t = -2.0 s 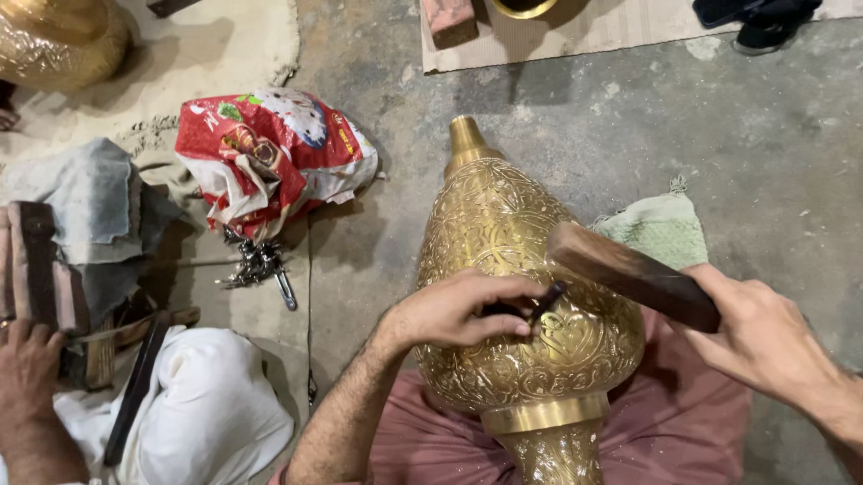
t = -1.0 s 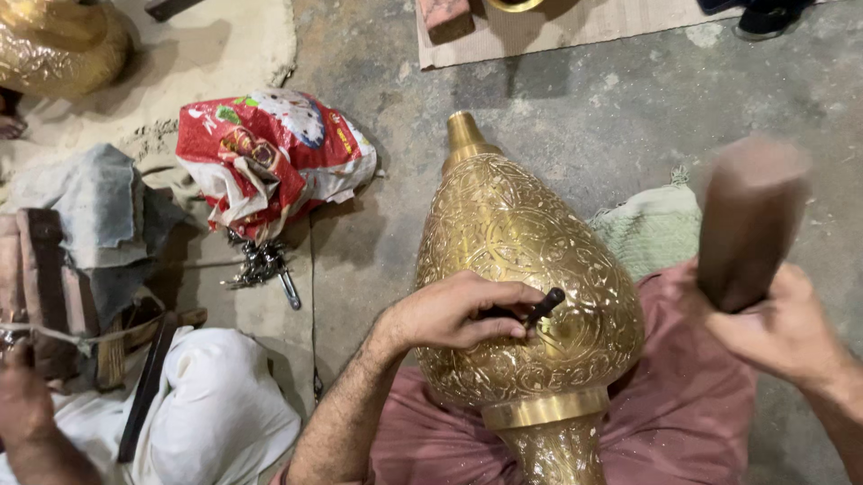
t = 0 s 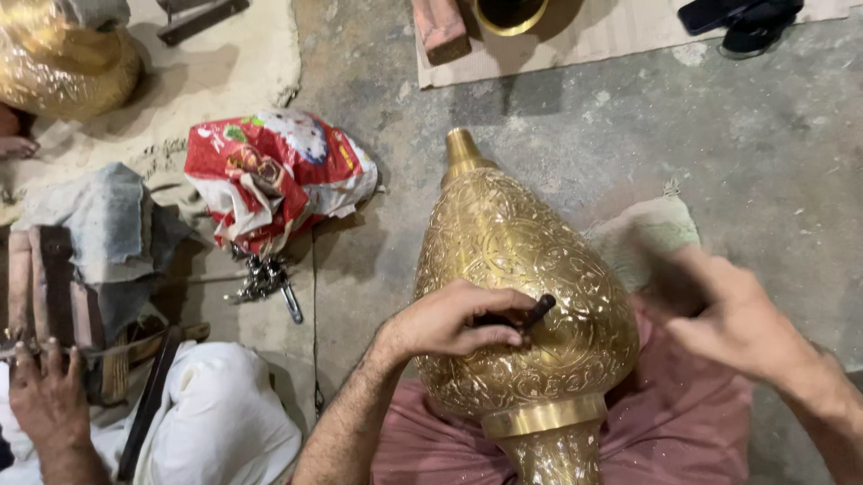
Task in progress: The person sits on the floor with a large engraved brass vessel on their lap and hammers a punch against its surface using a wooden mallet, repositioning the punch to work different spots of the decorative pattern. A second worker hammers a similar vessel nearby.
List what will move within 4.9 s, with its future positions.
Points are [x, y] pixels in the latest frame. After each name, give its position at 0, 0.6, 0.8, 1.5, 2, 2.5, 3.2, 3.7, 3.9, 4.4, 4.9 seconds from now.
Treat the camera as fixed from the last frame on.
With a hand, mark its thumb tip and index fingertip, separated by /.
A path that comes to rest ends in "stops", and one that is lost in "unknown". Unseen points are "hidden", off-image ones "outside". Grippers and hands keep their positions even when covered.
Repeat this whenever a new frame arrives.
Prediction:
dark wooden mallet: [661, 267] [630, 253] [567, 283] [654, 246] [634, 238] [635, 241] [588, 257] [639, 138] [610, 183] [648, 193] [678, 204]
small dark metal punch: [537, 313] [502, 307] [496, 312] [494, 300] [497, 291] [501, 288] [475, 241] [488, 256] [502, 262] [537, 256] [504, 233]
left hand: [515, 342]/[537, 312] [488, 336]/[507, 304] [481, 336]/[500, 304] [475, 324]/[494, 296] [478, 316]/[500, 286] [478, 308]/[497, 289] [471, 271]/[482, 240] [482, 286]/[492, 251] [495, 291]/[507, 258] [525, 287]/[539, 252] [512, 266]/[515, 235]
right hand: [668, 310]/[657, 270] [633, 300]/[630, 271] [637, 306]/[615, 275] [624, 290]/[626, 270] [625, 290]/[625, 252] [620, 293]/[629, 260] [643, 286]/[636, 245] [621, 228]/[639, 201] [649, 229]/[648, 185] [717, 232]/[698, 187] [711, 286]/[719, 256]

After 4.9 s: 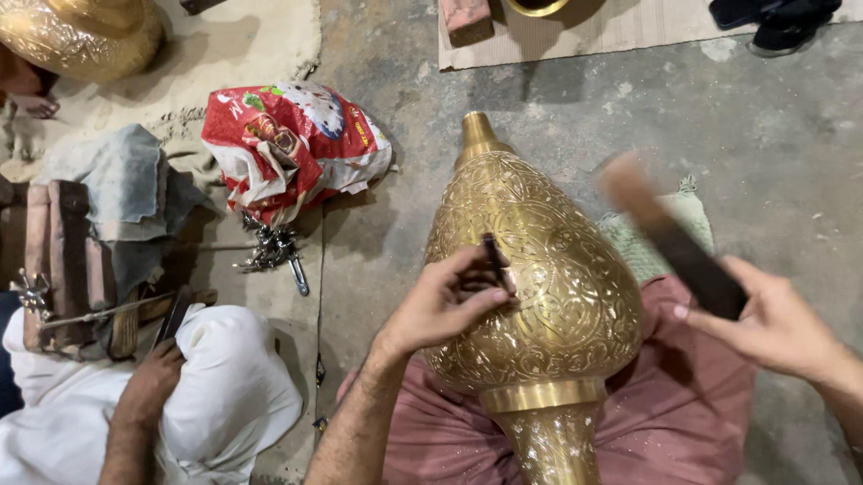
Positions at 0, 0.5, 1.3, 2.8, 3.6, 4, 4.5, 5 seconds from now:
dark wooden mallet: [673, 240] [603, 269] [651, 208] [614, 198] [597, 234] [548, 253] [531, 265] [494, 259]
small dark metal punch: [496, 263] [517, 264] [510, 291] [474, 293] [459, 300] [452, 298] [442, 293] [440, 292]
left hand: [500, 295]/[506, 264] [510, 298]/[521, 261] [492, 323]/[513, 287] [459, 322]/[475, 291] [446, 324]/[462, 297] [440, 321]/[459, 292] [433, 318]/[449, 289] [432, 317]/[442, 296]
right hand: [696, 324]/[708, 294] [651, 301]/[651, 276] [627, 287]/[637, 263] [571, 287]/[579, 265] [573, 313]/[587, 288] [562, 301]/[568, 276] [553, 317]/[554, 290] [529, 293]/[521, 263]

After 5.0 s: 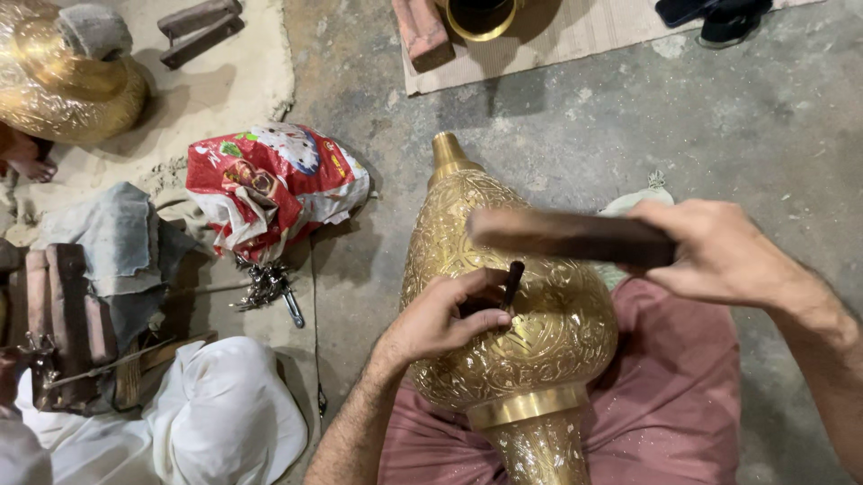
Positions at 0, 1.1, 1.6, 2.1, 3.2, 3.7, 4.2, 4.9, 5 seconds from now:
dark wooden mallet: [573, 237] [614, 206] [546, 241] [559, 247] [561, 215] [555, 219] [584, 240] [632, 150] [551, 225]
small dark metal punch: [511, 286] [500, 290] [491, 284] [497, 286] [486, 280] [478, 280] [440, 264] [475, 275] [479, 275]
left hand: [506, 318]/[512, 291] [490, 320]/[505, 286] [487, 315]/[493, 285] [485, 317]/[497, 285] [481, 311]/[489, 279] [472, 309]/[483, 281] [444, 296]/[447, 265] [475, 311]/[478, 275] [478, 310]/[481, 276]
right hand: [628, 274]/[610, 238] [623, 283]/[621, 218] [596, 265]/[596, 243] [614, 272]/[615, 262] [614, 253]/[585, 213] [588, 260]/[579, 226] [594, 298]/[602, 258] [602, 237]/[606, 224] [594, 257]/[586, 231]

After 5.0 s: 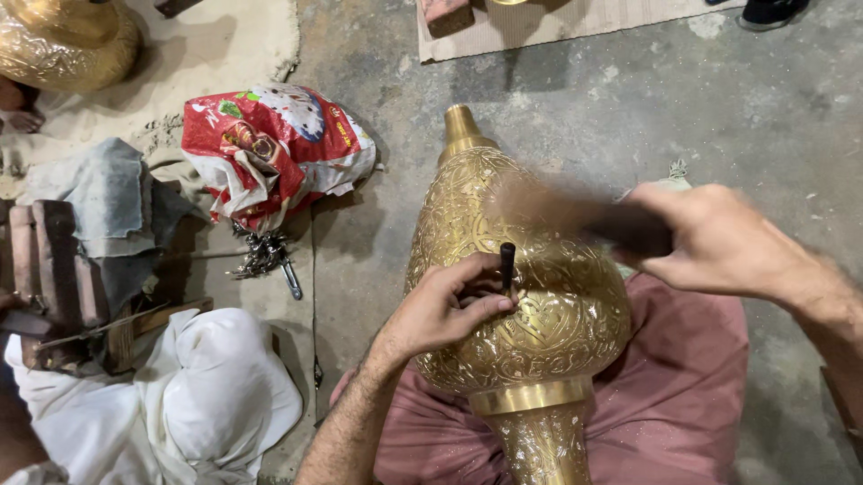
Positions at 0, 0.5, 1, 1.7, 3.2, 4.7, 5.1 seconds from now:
dark wooden mallet: [587, 218] [584, 217] [586, 208] [628, 272] [634, 233] [539, 207] [537, 185]
small dark metal punch: [507, 268] [519, 266] [521, 263] [525, 264] [532, 275] [498, 260] [500, 263]
left hand: [505, 305]/[508, 269] [516, 304]/[520, 269] [516, 291]/[522, 264] [528, 303]/[527, 268] [524, 305]/[534, 270] [505, 293]/[497, 273] [503, 293]/[499, 271]
right hand: [632, 256]/[625, 227] [646, 233]/[639, 214] [650, 237]/[647, 214] [665, 314]/[658, 292] [694, 252]/[679, 222] [622, 200]/[624, 201] [599, 213]/[594, 196]

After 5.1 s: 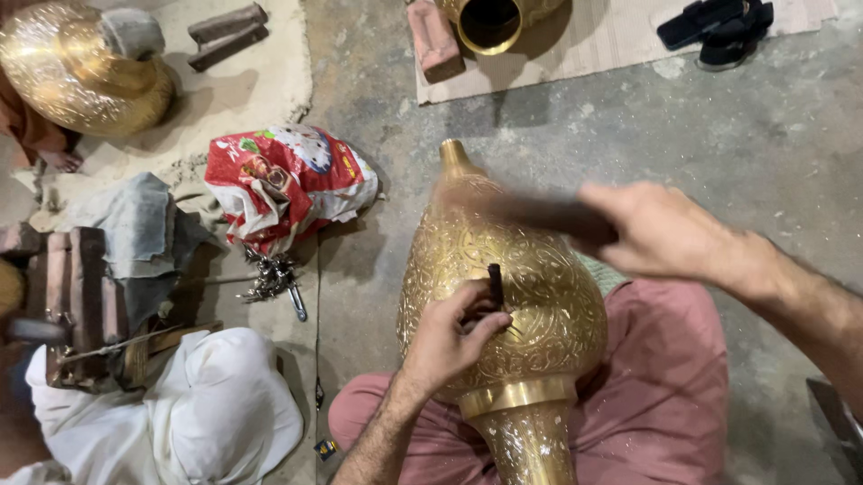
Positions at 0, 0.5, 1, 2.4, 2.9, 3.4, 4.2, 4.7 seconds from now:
dark wooden mallet: [529, 214] [559, 211] [602, 196] [535, 241] [554, 245] [533, 230] [518, 189] [548, 191]
right hand: [588, 239]/[583, 223] [599, 258]/[589, 236] [618, 255]/[607, 232] [602, 229]/[594, 230] [614, 247]/[611, 237] [605, 241]/[595, 225] [566, 214]/[560, 202] [592, 236]/[591, 226]

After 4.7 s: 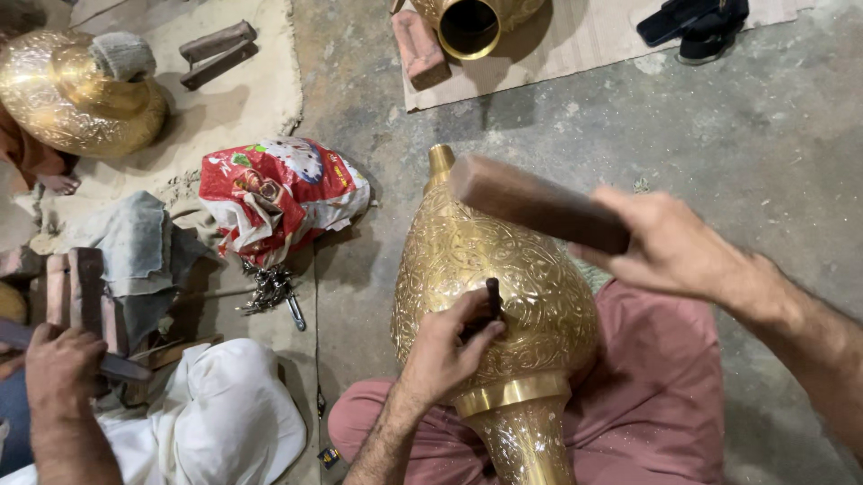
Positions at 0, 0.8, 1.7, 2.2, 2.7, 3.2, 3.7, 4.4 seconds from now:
dark wooden mallet: [542, 206] [503, 249] [514, 199] [520, 186] [504, 253] [503, 253] [505, 252] [655, 334]
small dark metal punch: [494, 299] [483, 296] [490, 294] [484, 296] [479, 300] [477, 301] [476, 304] [390, 315]
left hand: [494, 327]/[492, 304] [492, 318]/[486, 302] [496, 321]/[491, 305] [491, 319]/[488, 305] [487, 322]/[486, 314] [487, 324]/[484, 311] [487, 325]/[484, 309] [418, 332]/[409, 319]
right hand: [587, 249]/[586, 238] [580, 226]/[580, 229] [586, 231]/[567, 219] [569, 239]/[563, 219] [590, 226]/[576, 223] [588, 234]/[568, 223] [580, 242]/[555, 229] [627, 363]/[628, 358]

